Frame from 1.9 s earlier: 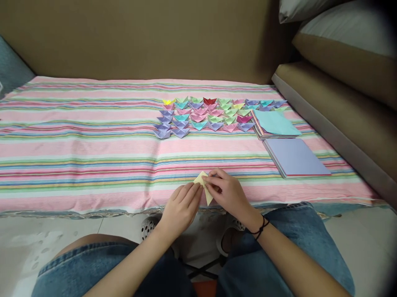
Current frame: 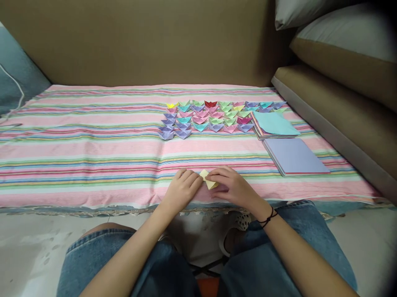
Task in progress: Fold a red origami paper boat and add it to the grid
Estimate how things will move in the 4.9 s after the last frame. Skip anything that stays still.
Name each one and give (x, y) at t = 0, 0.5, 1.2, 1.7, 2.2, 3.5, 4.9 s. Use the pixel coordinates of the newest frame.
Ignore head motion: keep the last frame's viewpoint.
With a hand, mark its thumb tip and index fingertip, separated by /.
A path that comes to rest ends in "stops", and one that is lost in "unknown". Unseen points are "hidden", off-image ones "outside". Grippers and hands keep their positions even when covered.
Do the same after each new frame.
left hand: (201, 183)/(202, 181) (207, 178)/(205, 179) (204, 175)/(201, 173) (209, 184)/(200, 170) (206, 178)/(191, 168) (207, 186)/(199, 172) (213, 182)/(212, 170)
right hand: (209, 194)/(205, 181) (214, 179)/(211, 175) (213, 181)/(208, 180) (211, 179)/(210, 182) (211, 180)/(210, 185) (212, 180)/(217, 188) (212, 175)/(209, 169)

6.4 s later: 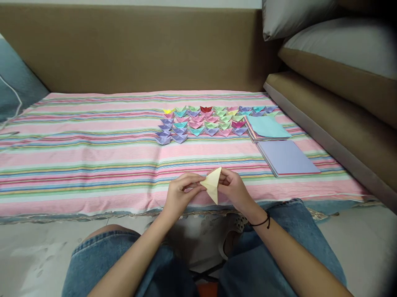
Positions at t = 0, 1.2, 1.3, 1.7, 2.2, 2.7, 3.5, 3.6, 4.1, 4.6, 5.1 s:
pale yellow origami paper: (212, 184) (210, 177) (210, 177) (210, 179) (214, 181) (214, 182) (211, 181) (208, 177) (207, 176) (206, 176) (209, 179)
left hand: (205, 188)/(206, 179) (210, 187)/(211, 174) (211, 187)/(212, 175) (212, 187)/(212, 174) (216, 193)/(215, 174) (208, 184)/(205, 175) (202, 179)/(200, 178) (200, 177)/(196, 175) (205, 183)/(208, 176) (204, 185)/(202, 168) (205, 186)/(205, 176)
right hand: (211, 187)/(210, 177) (212, 179)/(208, 180) (212, 179)/(209, 180) (210, 178)/(207, 176) (215, 178)/(211, 172) (210, 180)/(210, 173) (210, 180)/(219, 175) (210, 179)/(216, 177) (208, 178)/(209, 181) (212, 176)/(206, 172) (213, 174)/(210, 177)

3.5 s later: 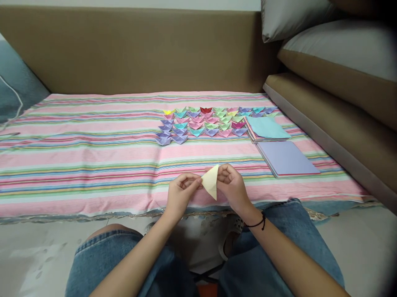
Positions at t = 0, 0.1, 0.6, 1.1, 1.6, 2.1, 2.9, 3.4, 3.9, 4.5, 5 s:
pale yellow origami paper: (211, 181) (208, 178) (207, 177) (206, 176) (209, 179) (206, 180) (206, 187) (205, 182) (201, 179) (202, 189) (203, 192)
left hand: (202, 180)/(200, 179) (200, 178)/(196, 176) (205, 184)/(208, 177) (204, 186)/(202, 169) (205, 187)/(205, 177) (202, 186)/(205, 174) (199, 194)/(202, 192) (207, 188)/(199, 187) (203, 182)/(197, 181) (204, 199)/(204, 200) (206, 204)/(208, 206)
right hand: (210, 181)/(219, 176) (210, 179)/(216, 177) (208, 179)/(209, 181) (212, 177)/(206, 173) (213, 175)/(210, 178) (214, 184)/(208, 183) (215, 190)/(208, 190) (207, 186)/(213, 184) (207, 186)/(211, 173) (209, 193)/(206, 196) (206, 197)/(201, 200)

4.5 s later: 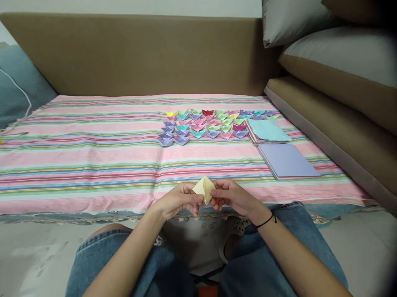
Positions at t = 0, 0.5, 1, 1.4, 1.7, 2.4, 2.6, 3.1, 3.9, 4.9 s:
pale yellow origami paper: (204, 189) (204, 192) (203, 190) (203, 190) (204, 188) (203, 185) (204, 183) (202, 182) (199, 191) (200, 197)
left hand: (205, 199)/(206, 200) (208, 203)/(209, 206) (208, 207)/(207, 201) (210, 205)/(209, 200) (207, 200)/(209, 194) (208, 196)/(199, 178) (209, 193)/(202, 179) (208, 189)/(203, 184) (207, 187)/(203, 185) (207, 187)/(204, 193)
right hand: (210, 193)/(207, 196) (208, 197)/(202, 200) (205, 201)/(204, 198) (205, 200)/(205, 198) (207, 197)/(205, 195) (206, 192)/(208, 180) (206, 190)/(208, 189) (206, 191)/(209, 185) (205, 194)/(206, 190) (204, 192)/(206, 192)

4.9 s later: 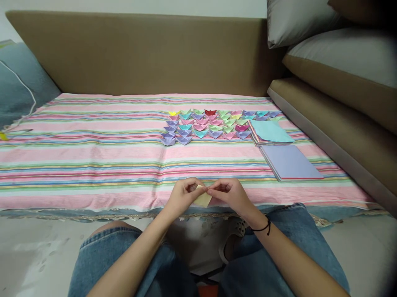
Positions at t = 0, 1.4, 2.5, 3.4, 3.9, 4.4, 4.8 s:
pale yellow origami paper: (202, 196) (209, 183) (210, 186) (211, 189) (212, 186) (203, 178) (205, 181)
left hand: (209, 187)/(206, 192) (210, 190)/(203, 179) (210, 187)/(203, 183) (212, 188)/(201, 196) (214, 192)/(208, 193) (207, 184)/(203, 184) (204, 183)/(198, 173)
right hand: (207, 192)/(208, 192) (210, 185)/(214, 179) (211, 183)/(210, 184) (214, 181)/(215, 183) (216, 179)/(218, 181) (212, 183)/(214, 178) (214, 183)/(211, 176)

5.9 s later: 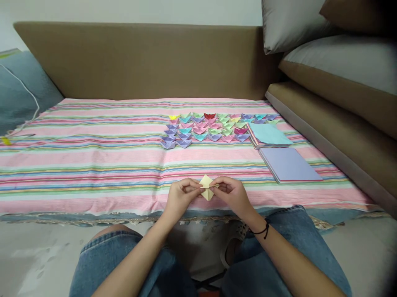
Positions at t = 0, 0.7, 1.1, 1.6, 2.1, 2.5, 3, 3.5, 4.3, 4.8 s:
left hand: (208, 190)/(202, 190) (211, 198)/(205, 190) (205, 200)/(219, 192) (205, 188)/(209, 187) (206, 187)/(206, 188) (205, 185)/(205, 188) (198, 184)/(197, 186) (199, 183)/(196, 187) (200, 184)/(208, 181) (197, 185)/(209, 181)
right hand: (210, 188)/(211, 187) (217, 180)/(219, 167) (211, 187)/(207, 170) (213, 180)/(207, 181) (213, 185)/(211, 186) (211, 184)/(211, 186) (210, 182)/(212, 186) (210, 181)/(213, 186) (210, 180)/(207, 179) (210, 179)/(206, 178)

